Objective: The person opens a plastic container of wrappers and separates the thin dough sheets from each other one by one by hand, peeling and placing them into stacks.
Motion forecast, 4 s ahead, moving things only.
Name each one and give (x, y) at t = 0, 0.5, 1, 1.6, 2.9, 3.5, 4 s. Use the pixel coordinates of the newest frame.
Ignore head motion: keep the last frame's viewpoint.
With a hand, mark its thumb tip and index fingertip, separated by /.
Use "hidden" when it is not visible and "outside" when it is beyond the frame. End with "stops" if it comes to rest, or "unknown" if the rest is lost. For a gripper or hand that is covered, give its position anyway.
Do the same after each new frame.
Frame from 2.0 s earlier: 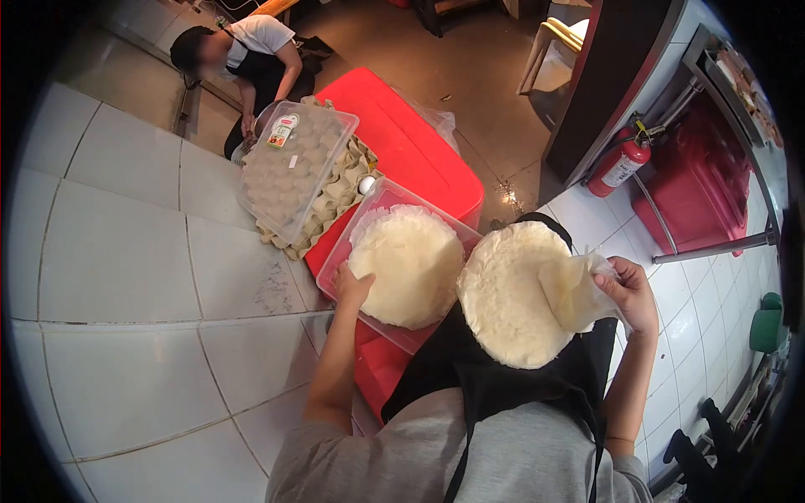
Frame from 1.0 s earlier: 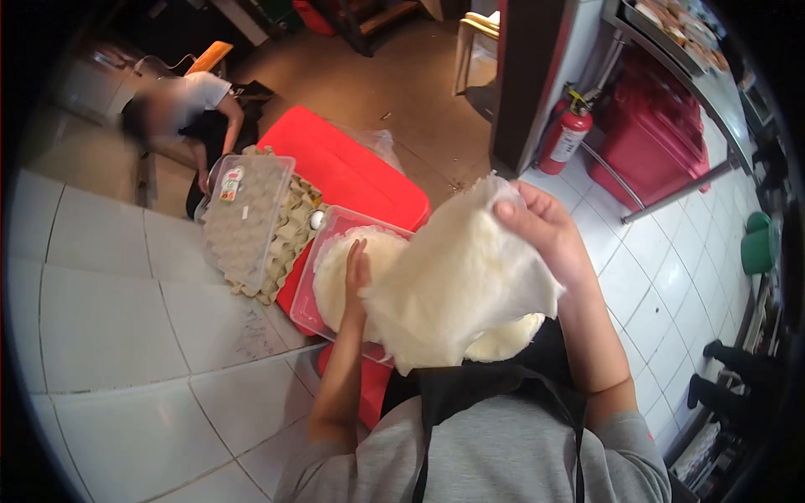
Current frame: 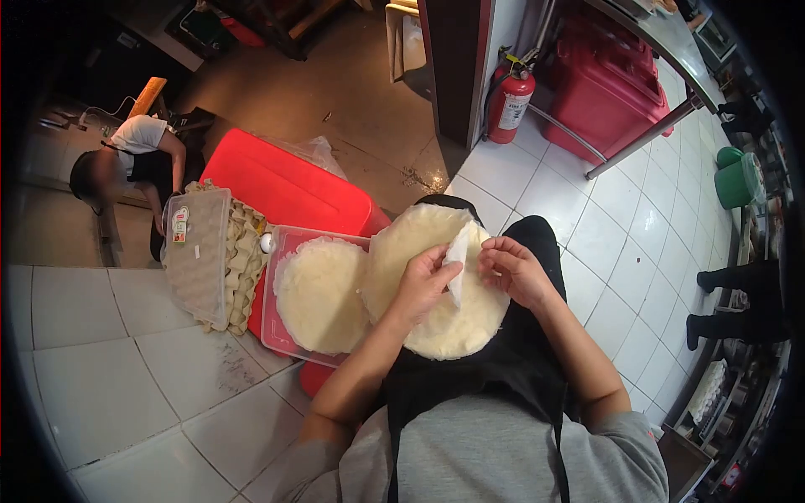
left hand: (460, 265)/(461, 246) (347, 253)/(345, 228) (485, 278)/(485, 256) (472, 270)/(475, 264) (469, 266)/(462, 262) (470, 269)/(463, 258) (473, 273)/(467, 263)
right hand: (491, 251)/(483, 246) (505, 253)/(494, 247) (508, 269)/(499, 261) (485, 279)/(490, 261) (484, 278)/(490, 270) (486, 278)/(488, 278) (487, 273)/(489, 276)

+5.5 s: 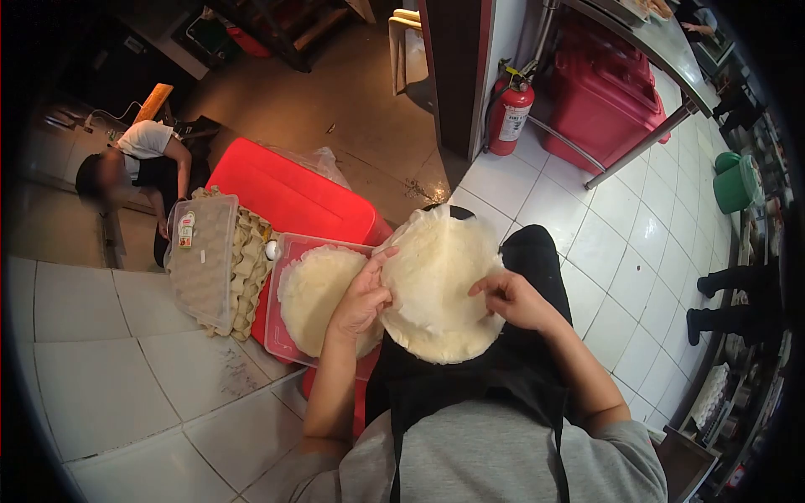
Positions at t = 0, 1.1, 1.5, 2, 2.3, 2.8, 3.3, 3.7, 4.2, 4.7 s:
thin round dough wrapper: (436, 270) (310, 318) (245, 348) (300, 291) (324, 302) stops
thin round dough wrapper: hidden (438, 283) (438, 283) (438, 283) (438, 283) (438, 283) (444, 280) stops
left hand: (394, 292)/(400, 254) (274, 335)/(257, 306) (242, 346)/(228, 313) (275, 326)/(258, 297) (310, 344)/(297, 320) (313, 323)/(281, 308) (415, 267)/(407, 242) (439, 267)/(399, 228) stops
right hand: (489, 305)/(472, 297) (435, 310)/(440, 260) unknown

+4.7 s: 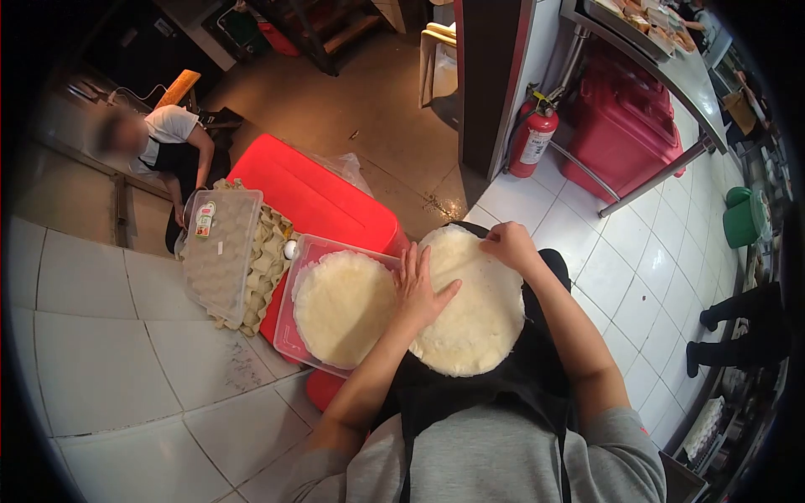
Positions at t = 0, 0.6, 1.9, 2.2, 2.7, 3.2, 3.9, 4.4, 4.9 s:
loose pile of round wrappers: (343, 308) (343, 308) (343, 308) (343, 308) (343, 308) (343, 308) (343, 308) (345, 309) (286, 326)
thin round dough wrapper: (465, 293) (465, 294) (338, 308) (343, 310) (340, 313) (343, 310) (379, 260) (388, 245) (375, 265)
left hand: (457, 285)/(424, 245) (457, 284)/(425, 248) (298, 333)/(299, 320) (324, 327)/(307, 322) (312, 334)/(312, 337) (319, 335)/(296, 326) (327, 328)/(296, 330) (330, 327)/(315, 326) (267, 342)/(262, 326)
right hand: (480, 245)/(493, 244) (482, 233)/(487, 238) (347, 285)/(321, 259) (379, 288)/(352, 264) (362, 295)/(334, 271) (366, 289)/(341, 270) (387, 253)/(370, 227) (401, 239)/(384, 217) (364, 254)/(362, 242)

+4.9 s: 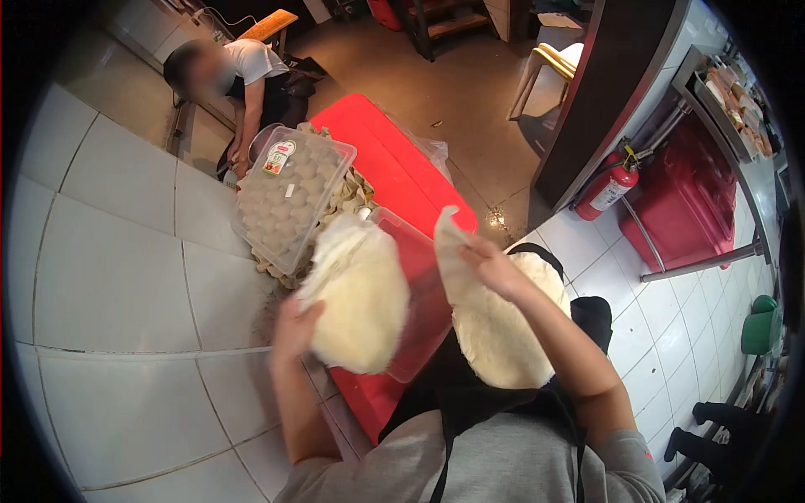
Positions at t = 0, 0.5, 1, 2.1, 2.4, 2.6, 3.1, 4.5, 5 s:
loose pile of round wrappers: (356, 296) (305, 306) (398, 295) (419, 298) stops
thick stack of round wrappers: (509, 322) (509, 322) (509, 322) (592, 267) (544, 319) (556, 319) (554, 316) (540, 314) (547, 323)
thin round dough wrapper: (458, 262) (400, 299) hidden hidden hidden hidden hidden hidden hidden
left hand: (323, 304)/(321, 286) (251, 324)/(243, 297) (361, 312)/(354, 299) (570, 302)/(557, 297) (567, 381)/(562, 350) (568, 372)/(578, 339) (559, 343)/(562, 331) (449, 221)/(465, 214) (455, 225)/(464, 206)
right hand: (458, 249)/(455, 235) (424, 262)/(432, 242) (499, 270)/(494, 258) (630, 335)/(643, 328) (580, 336)/(571, 320) (598, 327)/(585, 310) (582, 341)/(585, 310) (561, 336)/(571, 314) (559, 328)/(604, 289)

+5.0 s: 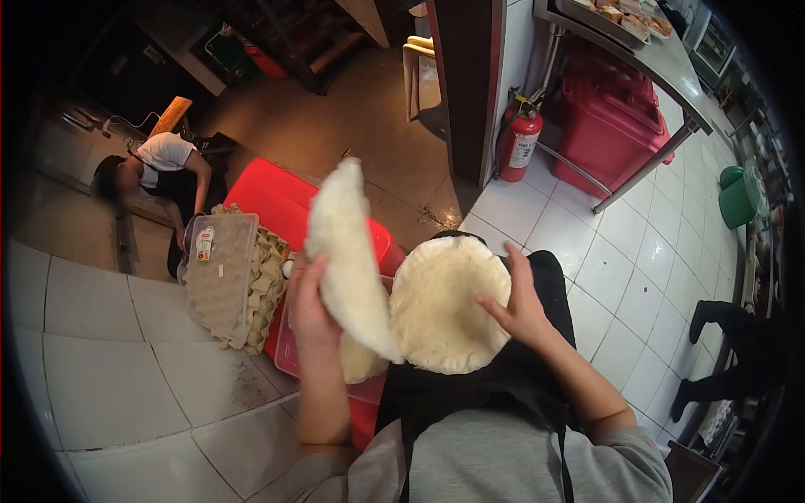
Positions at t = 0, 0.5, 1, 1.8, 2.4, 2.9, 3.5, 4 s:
thick stack of round wrappers: (450, 304) (456, 348) stops
thin stack of round wrappers: (348, 258) (450, 283) (450, 283) (448, 282) (449, 269) (447, 271) (446, 279) (452, 274)
thin round dough wrapper: hidden hidden hidden hidden hidden (459, 267) (453, 253) (428, 267)
left hand: (311, 257)/(321, 235) (409, 323)/(396, 313) (463, 323)/(462, 314) (462, 302)/(459, 300) (457, 262)/(453, 260) (461, 268)/(463, 259) (469, 260)/(461, 246) (422, 245)/(422, 238)
right hand: (481, 301)/(512, 245) (502, 274)/(506, 254) (506, 278)/(499, 262) (476, 315)/(483, 275) (478, 292)/(483, 252) (478, 284)/(479, 253) (472, 277)/(464, 260) (481, 264)/(472, 265)

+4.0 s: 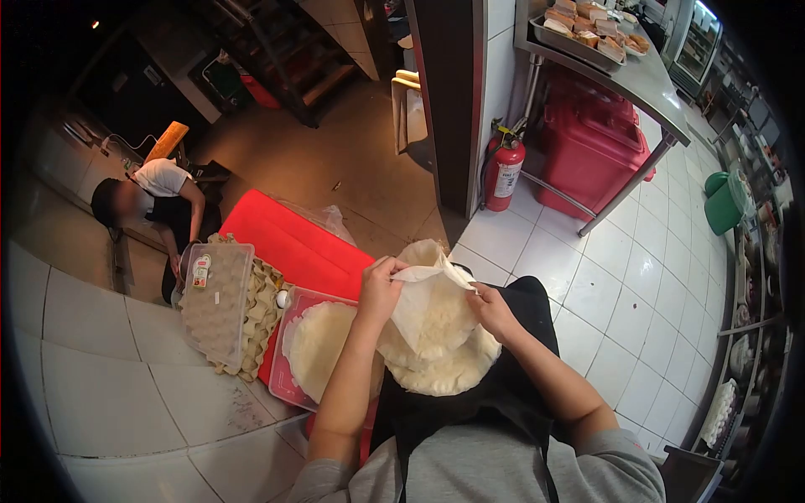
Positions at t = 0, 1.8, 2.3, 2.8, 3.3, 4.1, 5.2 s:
thin stack of round wrappers: (438, 302) hidden (439, 310) (438, 313) (437, 324) stops
thin round dough wrapper: (415, 296) hidden (389, 313) (322, 320) (265, 384) (335, 346) (336, 354)
small green stem: hidden hidden (359, 278) (283, 303) (305, 310) (353, 322) (447, 298)

